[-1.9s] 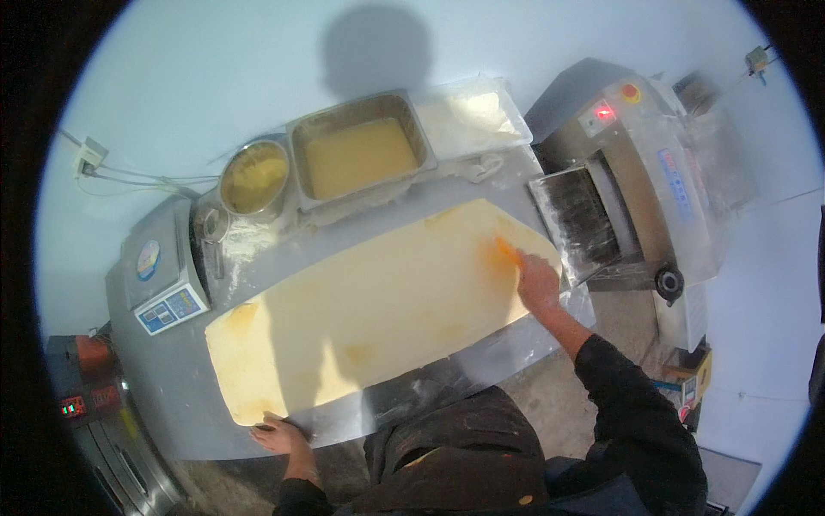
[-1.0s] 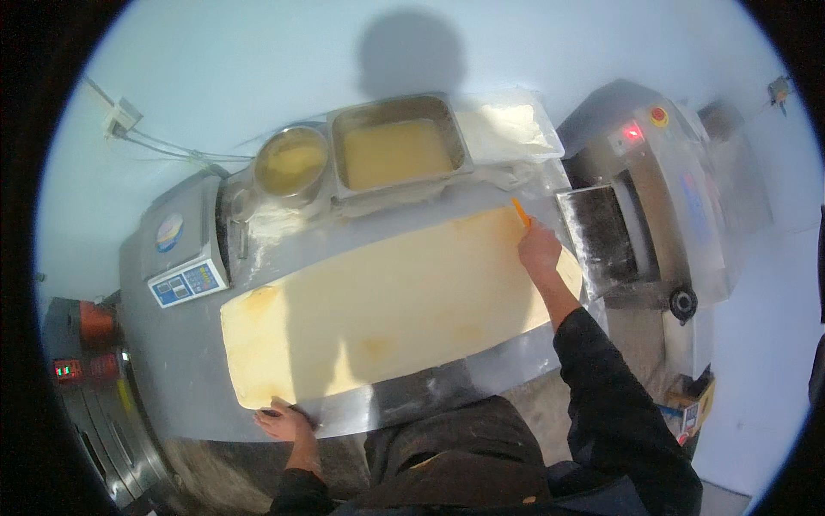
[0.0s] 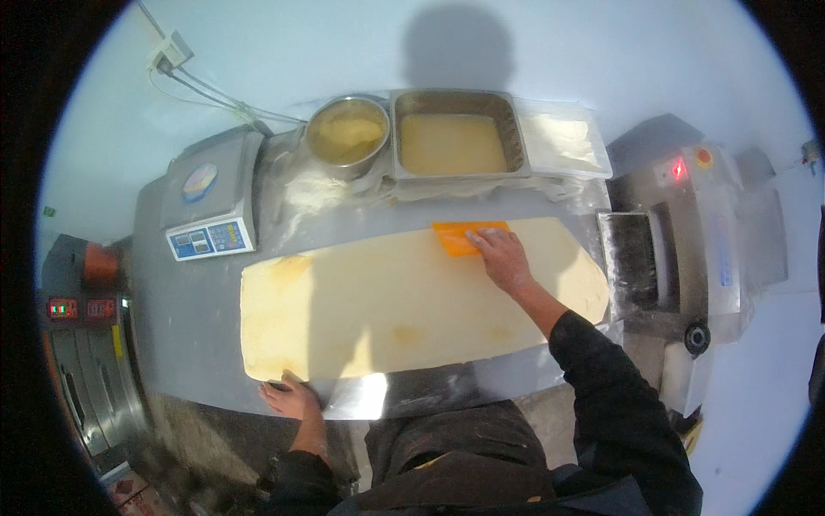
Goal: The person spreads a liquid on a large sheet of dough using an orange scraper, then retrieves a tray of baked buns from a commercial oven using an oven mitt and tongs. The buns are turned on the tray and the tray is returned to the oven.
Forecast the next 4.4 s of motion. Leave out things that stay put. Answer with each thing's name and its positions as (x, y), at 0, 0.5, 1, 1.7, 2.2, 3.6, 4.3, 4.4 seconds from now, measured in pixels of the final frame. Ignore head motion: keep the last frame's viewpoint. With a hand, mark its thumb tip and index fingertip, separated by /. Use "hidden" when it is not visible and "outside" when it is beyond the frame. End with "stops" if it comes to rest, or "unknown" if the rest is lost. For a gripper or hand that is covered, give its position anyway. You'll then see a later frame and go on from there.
orange dough scraper: (467, 237) (456, 265) (434, 264) (400, 277) (381, 271) (351, 299) (329, 300) (319, 276)
left hand: (281, 373)/(263, 382) (280, 374)/(262, 383) (283, 376)/(263, 384) (287, 376)/(267, 384) (292, 374)/(269, 381) (301, 408)/(281, 388) (275, 392)/(252, 368) (275, 393)/(253, 369)
right hand: (484, 250)/(471, 233) (473, 276)/(459, 261) (448, 277)/(435, 264) (414, 289)/(398, 276) (391, 286)/(375, 271) (370, 306)/(352, 294) (351, 311)/(335, 297) (343, 291)/(326, 277)

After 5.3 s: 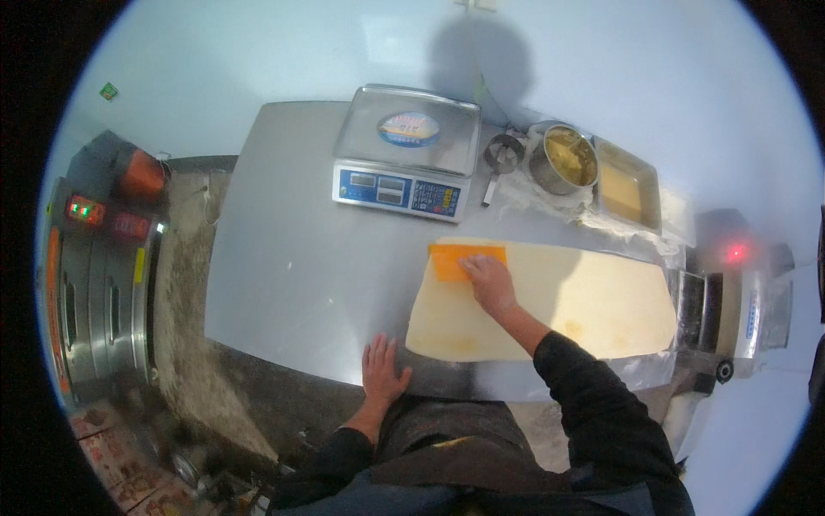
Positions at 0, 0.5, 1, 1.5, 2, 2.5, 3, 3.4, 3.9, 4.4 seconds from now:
orange dough scraper: (464, 262) (459, 265) (445, 329) (452, 363) (453, 346) (544, 337) (606, 337) (637, 341) (648, 347) (651, 356)
left hand: (409, 368)/(392, 341) (408, 367)/(393, 340) (402, 369)/(385, 347) (405, 393)/(377, 379) (413, 428)/(384, 420) (457, 452)/(433, 452) (462, 436)/(441, 431) (466, 431)/(445, 424) (470, 421)/(449, 412) (471, 411)/(450, 403)
right hand: (474, 275)/(464, 261) (467, 282)/(457, 266) (460, 341)/(446, 324) (466, 375)/(451, 360) (467, 358)/(449, 348) (554, 347)/(542, 339) (611, 345)/(605, 336) (640, 349)/(637, 339) (646, 359)/(652, 344) (651, 368)/(658, 352)

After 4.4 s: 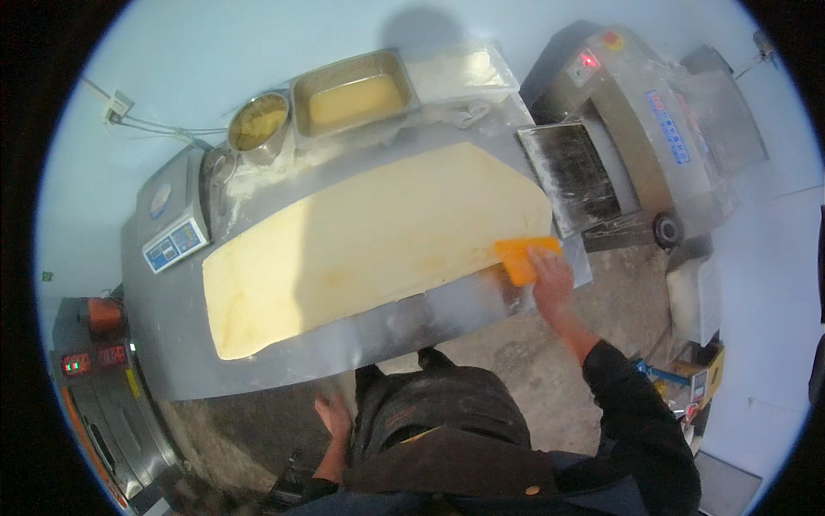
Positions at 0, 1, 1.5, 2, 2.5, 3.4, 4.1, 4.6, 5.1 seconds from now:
orange dough scraper: (526, 258) (413, 294) (437, 260) (352, 332) (378, 333) (525, 208) (546, 224) (566, 217) (537, 212)
left hand: (336, 393)/(318, 390) (333, 405)/(318, 401) (317, 428)/(306, 426) (318, 440)/(311, 439) (313, 433)/(306, 430) (361, 406)/(348, 405) (367, 367)/(371, 366) (372, 374)/(378, 376) (373, 381)/(377, 385)
right hand: (538, 274)/(533, 249) (427, 311)/(411, 288) (447, 291)/(441, 268) (373, 343)/(354, 324) (404, 339)/(389, 321) (521, 223)/(533, 203) (550, 224)/(546, 219) (572, 217)/(564, 213) (531, 226)/(540, 204)

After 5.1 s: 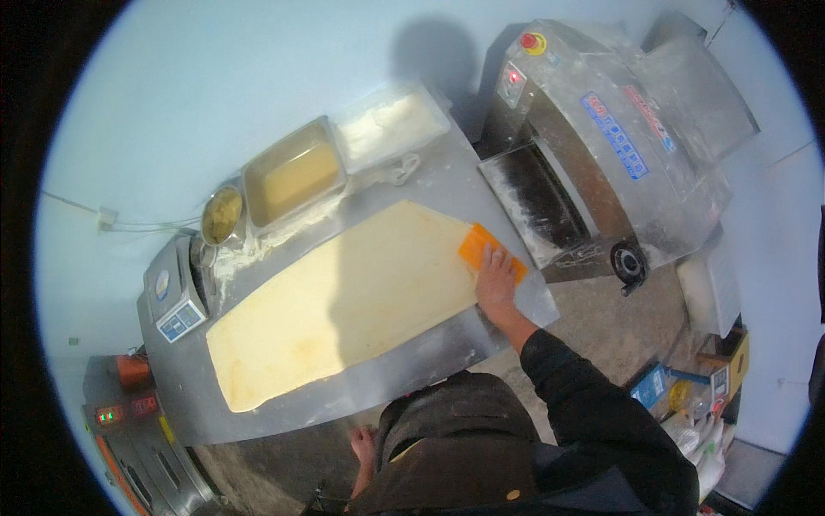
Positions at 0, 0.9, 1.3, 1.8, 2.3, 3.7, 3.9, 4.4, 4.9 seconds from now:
orange dough scraper: (490, 253) (456, 285) (387, 215) (433, 257) (394, 314) (271, 214) (277, 223) (433, 218) (248, 307)
left hand: (361, 425)/(367, 428) (363, 440)/(370, 441) (362, 443)/(371, 442) (366, 447)/(374, 446) (341, 448)/(348, 449) (264, 240)/(303, 221) (265, 239)/(304, 220) (243, 343)/(267, 329) (248, 431)/(262, 421)
right hand: (486, 269)/(492, 244) (486, 291)/(472, 272) (419, 209)/(400, 203) (472, 250)/(453, 245) (415, 326)/(418, 312) (311, 207)/(303, 202) (324, 215)/(315, 210) (452, 232)/(456, 217) (277, 319)/(278, 307)

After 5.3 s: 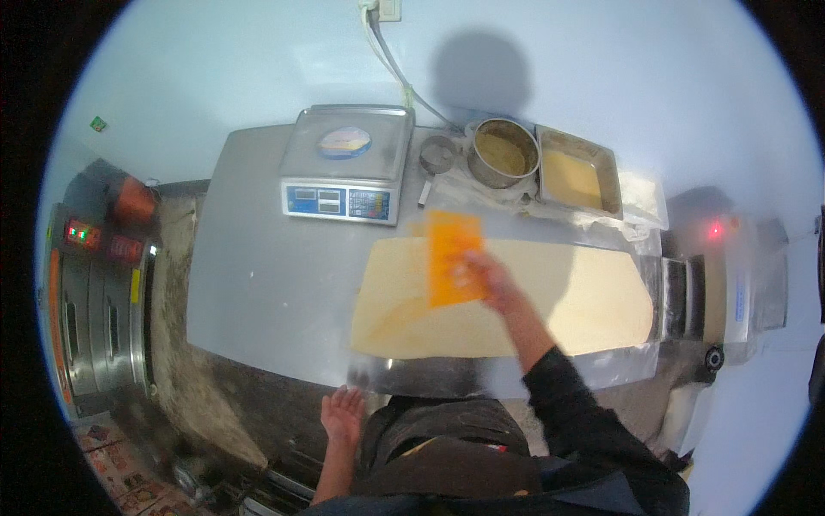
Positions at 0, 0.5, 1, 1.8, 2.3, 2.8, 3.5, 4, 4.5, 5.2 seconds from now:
orange dough scraper: (455, 258) (578, 207) (568, 279) (489, 359) stops
upper steel oven door: (76, 322) (76, 322) (76, 322) (76, 322) (76, 322) (76, 322) (78, 326) (97, 325) (85, 322) (80, 311)
left hand: (325, 392)/(346, 383) (365, 378)/(383, 372) (388, 383)/(405, 376) (303, 448)/(317, 438) (130, 406)/(128, 379) (108, 362)/(113, 342) (154, 349)/(154, 342) (157, 296)/(160, 289) (154, 316)/(155, 311) (132, 334)/(134, 330)
right hand: (474, 251)/(461, 248) (589, 219)/(584, 203) (564, 300)/(563, 276) (452, 355)/(449, 331) (158, 385)/(163, 399) (133, 327)/(135, 322) (76, 305)/(75, 296) (98, 308)/(97, 301) (85, 305)/(84, 299) (55, 261)/(51, 263)

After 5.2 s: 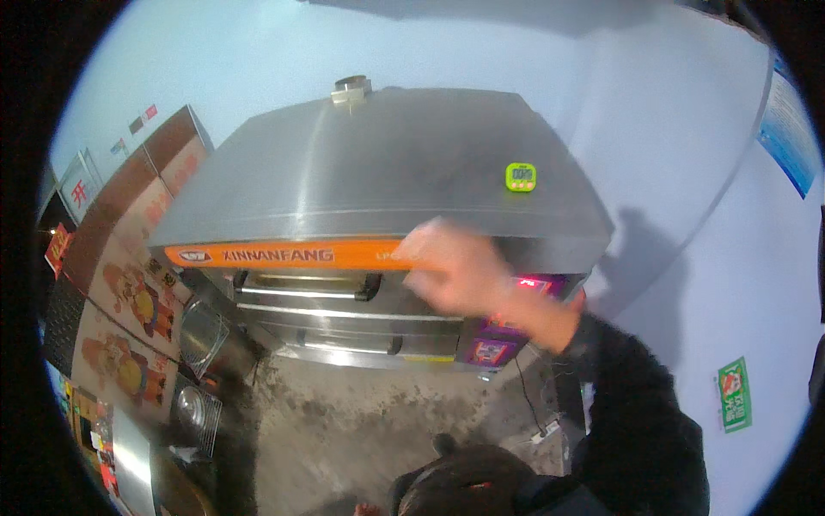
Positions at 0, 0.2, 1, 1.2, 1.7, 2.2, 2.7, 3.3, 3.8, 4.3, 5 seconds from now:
green digital timer: (521, 177) (521, 177) (532, 173) (532, 173) (537, 172) (534, 172) (534, 173) (474, 264) hidden hidden hidden
left hand: (354, 481)/(363, 482) (355, 461)/(365, 463) (356, 444)/(364, 448) (357, 443)/(366, 447) (363, 442)/(371, 448) (364, 450)/(372, 455) (366, 466)/(374, 471) outside outside outside outside
right hand: (426, 273)/(414, 247) (545, 158)/(542, 132) (522, 184)/(517, 162) (521, 184)/(516, 164) (525, 185)/(513, 159) (536, 186)/(519, 160) (547, 175)/(530, 140) (327, 435)/(322, 430) outside outside outside

